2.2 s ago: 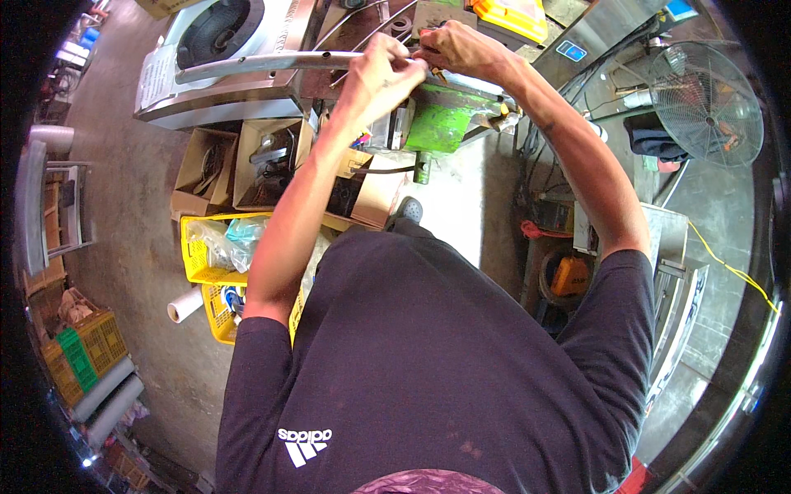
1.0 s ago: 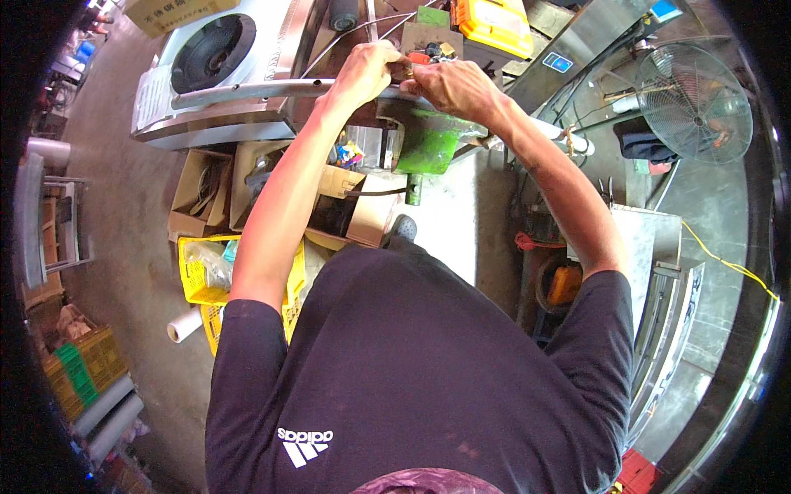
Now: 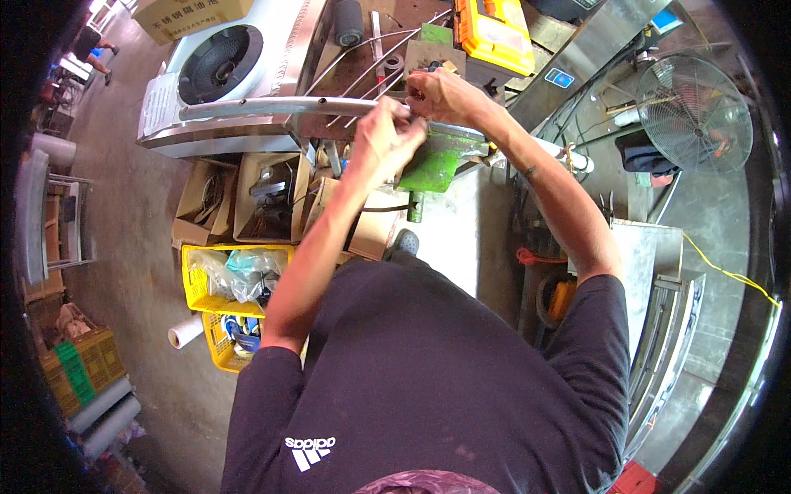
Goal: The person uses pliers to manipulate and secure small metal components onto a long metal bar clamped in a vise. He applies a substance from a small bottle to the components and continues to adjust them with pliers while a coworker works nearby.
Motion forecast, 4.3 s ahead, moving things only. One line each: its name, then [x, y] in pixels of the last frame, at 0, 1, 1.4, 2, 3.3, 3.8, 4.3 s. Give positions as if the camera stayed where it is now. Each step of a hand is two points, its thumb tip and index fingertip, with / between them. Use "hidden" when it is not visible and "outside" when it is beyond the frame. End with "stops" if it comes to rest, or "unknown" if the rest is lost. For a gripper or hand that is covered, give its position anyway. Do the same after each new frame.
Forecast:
brass valve fitting: [409, 114] [413, 106] [417, 98] [407, 82] [407, 112] [403, 88] hidden
left hand: [421, 123]/[404, 111] [391, 103]/[394, 98] [398, 96]/[407, 86] [405, 74]/[415, 69] [396, 117]/[399, 107] [387, 83]/[400, 78] [419, 75]/[420, 74]
right hand: [410, 101]/[416, 94] [432, 111]/[433, 106] [437, 111]/[426, 102] [419, 111]/[415, 103] [415, 103]/[424, 98] [423, 106]/[414, 100] [422, 114]/[417, 105]

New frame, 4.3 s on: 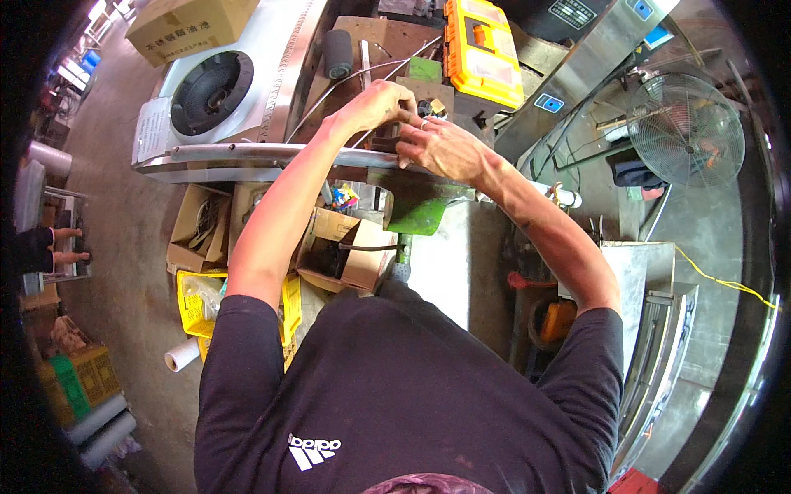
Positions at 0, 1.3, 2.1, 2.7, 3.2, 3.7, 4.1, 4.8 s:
yellow-handled locking pliers: hidden [631, 336] [596, 331] [470, 268] [440, 239] [436, 226] [430, 230] [436, 227]
left hand: [408, 116]/[408, 115] [370, 149]/[374, 154] [401, 261]/[398, 254] [453, 306]/[447, 275] [411, 272]/[411, 255] [409, 262]/[406, 251] [413, 260]/[412, 253] [414, 269]/[412, 259]
right hand: [410, 159]/[405, 151] [494, 256]/[514, 246] [588, 331]/[592, 334] [463, 284]/[461, 278] [449, 243]/[442, 233] [440, 238]/[431, 227] [432, 242]/[423, 227] [444, 242]/[434, 225]

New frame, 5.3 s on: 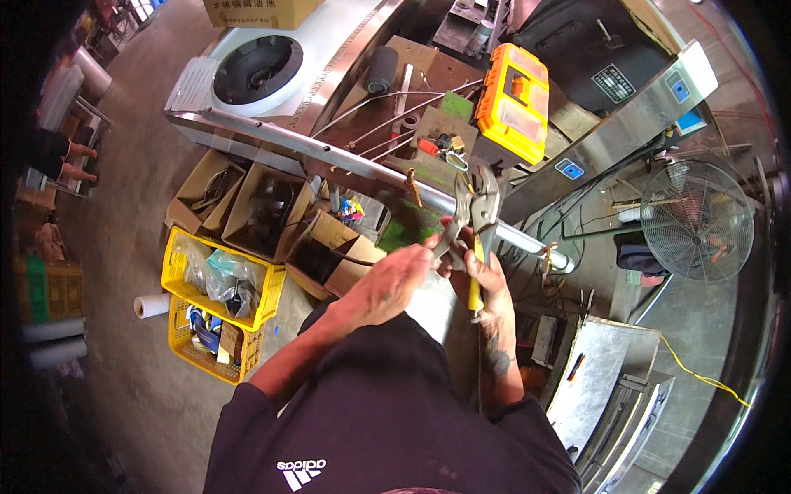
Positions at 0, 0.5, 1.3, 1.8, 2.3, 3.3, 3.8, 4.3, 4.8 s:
brass valve fitting: [413, 188] [409, 187] [403, 181] stops
yellow-handled locking pliers: [473, 235] [485, 254] [460, 252] [440, 246] [439, 227] [439, 222] [447, 215] stops
left hand: [428, 264]/[430, 253] [423, 194]/[399, 170] [395, 197]/[406, 172] [383, 185]/[410, 176] [389, 179]/[421, 161] [433, 264]/[423, 256] [445, 248]/[435, 249] [458, 241]/[443, 242] [464, 247]/[448, 247]
right hand: [471, 256]/[448, 220] [472, 278]/[457, 250] [446, 277]/[432, 252] [438, 268]/[420, 249] [453, 243]/[428, 230] [450, 233]/[429, 230] [460, 216]/[442, 223] [465, 213]/[448, 218] [468, 218]/[448, 225]

